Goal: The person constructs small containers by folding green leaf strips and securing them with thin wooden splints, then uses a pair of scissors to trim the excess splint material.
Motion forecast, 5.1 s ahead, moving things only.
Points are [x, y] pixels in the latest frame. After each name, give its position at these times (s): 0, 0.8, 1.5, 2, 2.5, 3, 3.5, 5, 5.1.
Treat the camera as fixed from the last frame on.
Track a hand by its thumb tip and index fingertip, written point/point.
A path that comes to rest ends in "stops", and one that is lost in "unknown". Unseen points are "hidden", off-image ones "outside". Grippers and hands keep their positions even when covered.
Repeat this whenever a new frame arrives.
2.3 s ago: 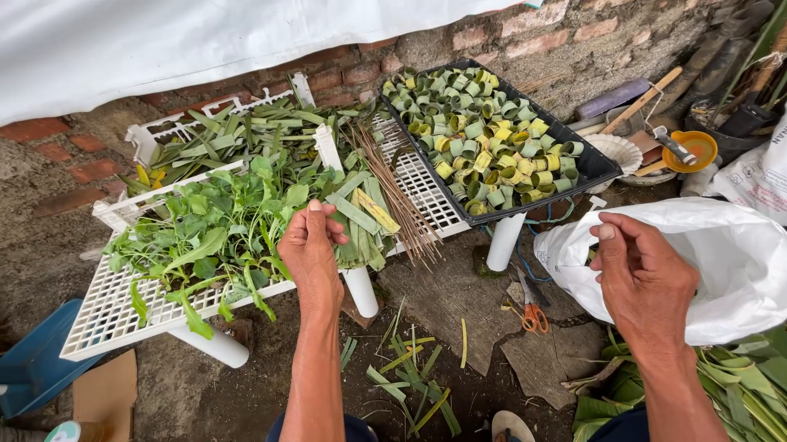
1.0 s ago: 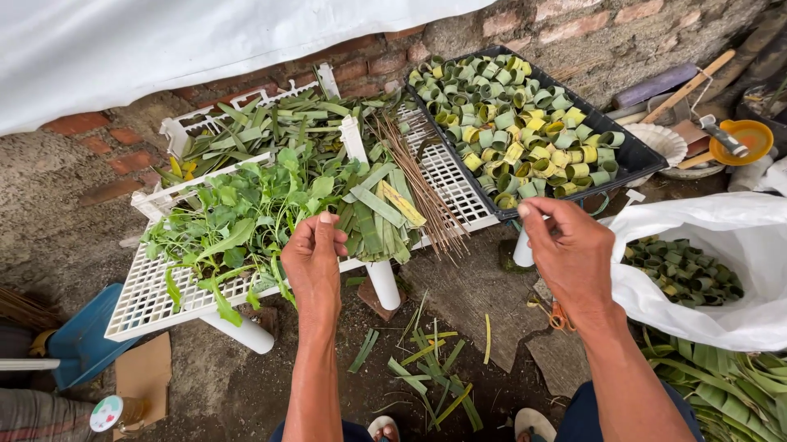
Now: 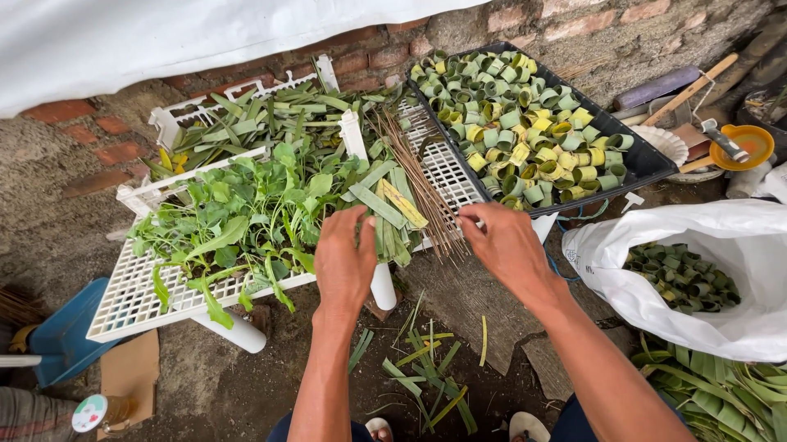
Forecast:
thin wooden splint: hidden hidden hidden hidden hidden [427, 164] [428, 185] [462, 219] [479, 188]
left hand: [366, 222]/[367, 212] [366, 210]/[363, 206] [371, 216]/[367, 215] [372, 215]/[370, 214] [373, 214]/[370, 212] [372, 215]/[369, 216] [422, 235]/[422, 228] [429, 294]/[440, 287] [434, 291]/[445, 284]
right hand: [465, 224]/[454, 220] [437, 197]/[437, 207] [438, 186]/[432, 188] [444, 174]/[439, 185] [432, 167]/[435, 177] [427, 159]/[424, 163] [431, 168]/[432, 166] [494, 254]/[499, 218] [483, 273]/[471, 250]

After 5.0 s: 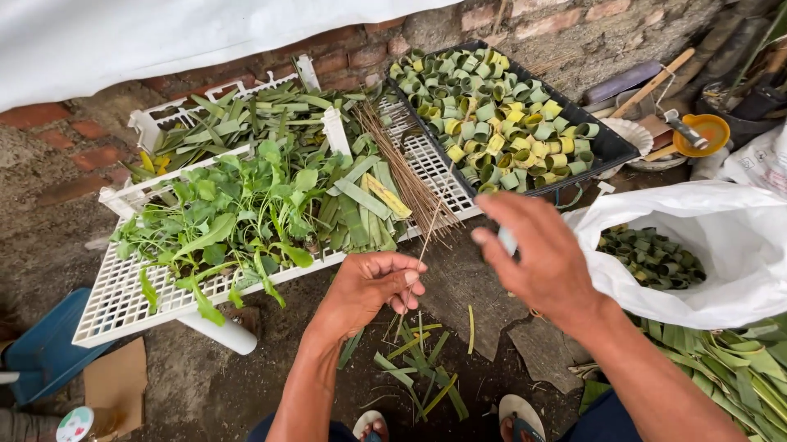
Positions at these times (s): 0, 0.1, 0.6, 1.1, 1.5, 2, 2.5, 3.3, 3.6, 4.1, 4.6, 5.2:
thin wooden splint: [443, 203] [457, 172] [506, 209] [494, 222] [543, 261] [597, 235] [575, 236] [586, 258] [594, 258] [588, 258] [592, 260] [595, 271]
bunch of green and yellow leaf strips: [375, 198] [375, 198] [375, 198] [375, 198] [375, 198] [375, 198] [375, 198] [374, 195] [374, 188] [364, 202] [364, 198] [356, 155]
left hand: [414, 274]/[425, 268] [419, 271]/[429, 265] [431, 304]/[438, 310] [427, 299]/[437, 306] [401, 277]/[432, 248] [420, 139]/[438, 149] [340, 209]/[344, 219] [364, 203]/[353, 212] [403, 196]/[356, 204] [376, 209]/[365, 210] [380, 205]/[368, 210] [366, 179]/[371, 181]
right hand: [473, 232]/[476, 197] [464, 250]/[451, 229] [520, 190]/[513, 177] [511, 201]/[562, 149] [517, 260]/[484, 246] [558, 230]/[531, 202] [537, 238]/[523, 223] [504, 236]/[492, 229] [502, 229]/[489, 225] [499, 228]/[486, 224] [499, 228]/[486, 225] [497, 219]/[483, 212]

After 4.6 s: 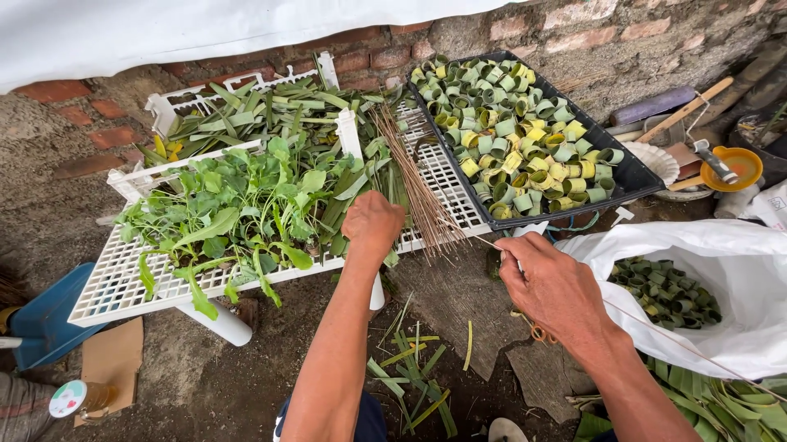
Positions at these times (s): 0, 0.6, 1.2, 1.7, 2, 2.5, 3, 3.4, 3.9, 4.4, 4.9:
thin wooden splint: [609, 303] [611, 316] [528, 267] [577, 300] [577, 303] [588, 303] [582, 307] [585, 300] [537, 233] [524, 273] [518, 280]
bunch of green and yellow leaf strips: [374, 206] [370, 165] [495, 220] [440, 222] [425, 223] [438, 221] [475, 249] [441, 228] [462, 238] [473, 263] [478, 258]
left hand: [390, 215]/[377, 218] [377, 190]/[383, 191] [489, 286]/[498, 265] [463, 250]/[474, 240] [459, 244]/[458, 240] [453, 244]/[461, 224] [483, 264]/[500, 266] [445, 243]/[451, 235] [461, 258]/[465, 265] [479, 289]/[488, 288] [487, 302]/[486, 299]
right hand: [511, 256]/[498, 252] [510, 247]/[496, 239] [480, 226]/[480, 220] [509, 227]/[491, 206] [510, 236]/[498, 214] [521, 246]/[509, 229] [511, 241]/[504, 223] [520, 242]/[514, 227] [522, 232]/[523, 199] [607, 196]/[599, 172] [648, 182]/[641, 164]

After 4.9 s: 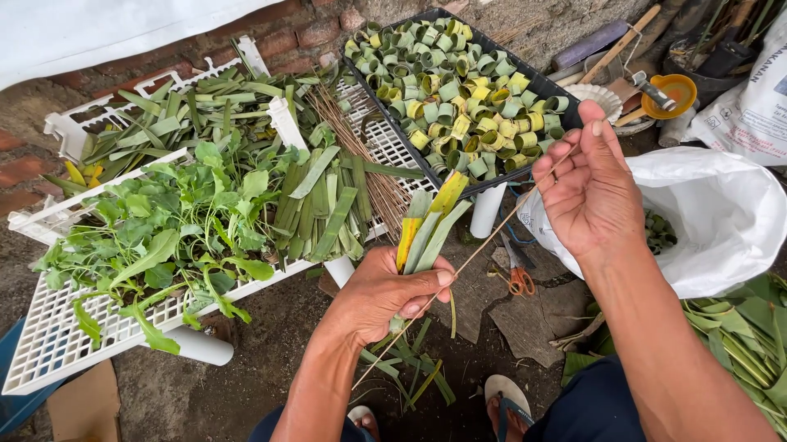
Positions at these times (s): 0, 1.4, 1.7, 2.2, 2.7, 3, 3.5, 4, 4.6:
thin wooden splint: [480, 249] [515, 240] [502, 244] [529, 254] [533, 261] [512, 256] [495, 251] [500, 267] [446, 287]
bunch of green and yellow leaf strips: [424, 243] [413, 239] [398, 231] [393, 226] [419, 244] [426, 246] [318, 189] [319, 184] [317, 200]
left hand: [451, 279]/[451, 276] [428, 269]/[432, 263] [407, 232]/[426, 225] [408, 232]/[418, 230] [427, 235]/[449, 242] [444, 244]/[455, 255] [328, 204]/[316, 197] [326, 205]/[300, 192] [427, 200]/[422, 178]
right hand: [590, 126]/[582, 108] [571, 134]/[565, 121] [554, 142]/[552, 131] [478, 206]/[469, 188] [456, 213]/[449, 189] [454, 210]/[461, 178] [478, 193]/[460, 174] [501, 176]/[494, 162] [442, 236]/[434, 220]

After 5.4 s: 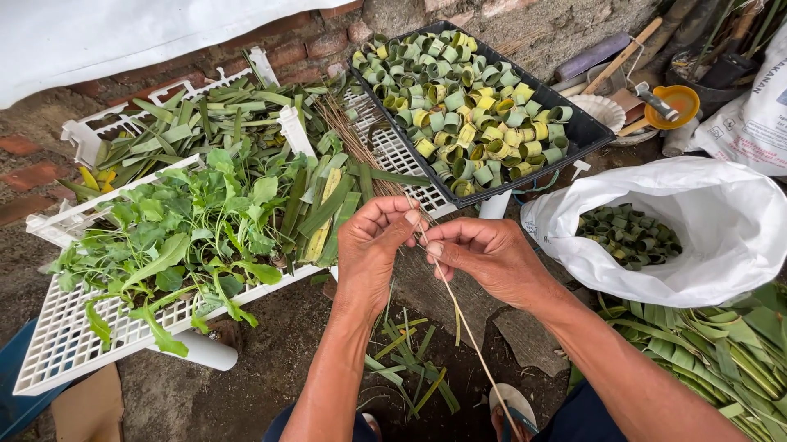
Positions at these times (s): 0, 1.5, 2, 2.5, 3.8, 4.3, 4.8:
thin wooden splint: [457, 311] [375, 292] [376, 287] [376, 281] [407, 308] stops
small black-handled knife: [513, 258] [513, 258] [513, 258] [513, 258] [505, 302] stops
left hand: [418, 213]/[415, 201] [250, 265]/[255, 253] unknown
right hand: [435, 248]/[424, 239] [518, 296]/[513, 287] [519, 271]/[525, 262] [538, 278]/[537, 272] [518, 339]/[506, 293] [513, 333]/[507, 297] [517, 331]/[515, 293]

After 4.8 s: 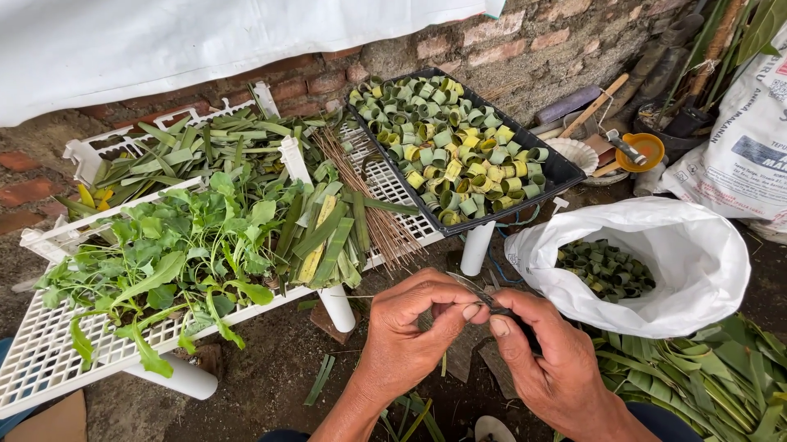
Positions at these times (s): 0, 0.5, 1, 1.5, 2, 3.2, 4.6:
small black-handled knife: [497, 306] [498, 309] [504, 307] [514, 306] [513, 307] [500, 305] [501, 311]
left hand: [473, 301]/[481, 306] [469, 300]/[477, 307] [471, 303]/[475, 299] [458, 307]/[470, 293] [466, 301]/[475, 298] [465, 301]/[466, 300] [466, 302]/[472, 305]
right hand: [504, 330]/[502, 297] [502, 329]/[502, 298] [505, 326]/[504, 295] [514, 325]/[522, 283] [509, 322]/[516, 286] [498, 322]/[505, 288] [496, 324]/[510, 308]

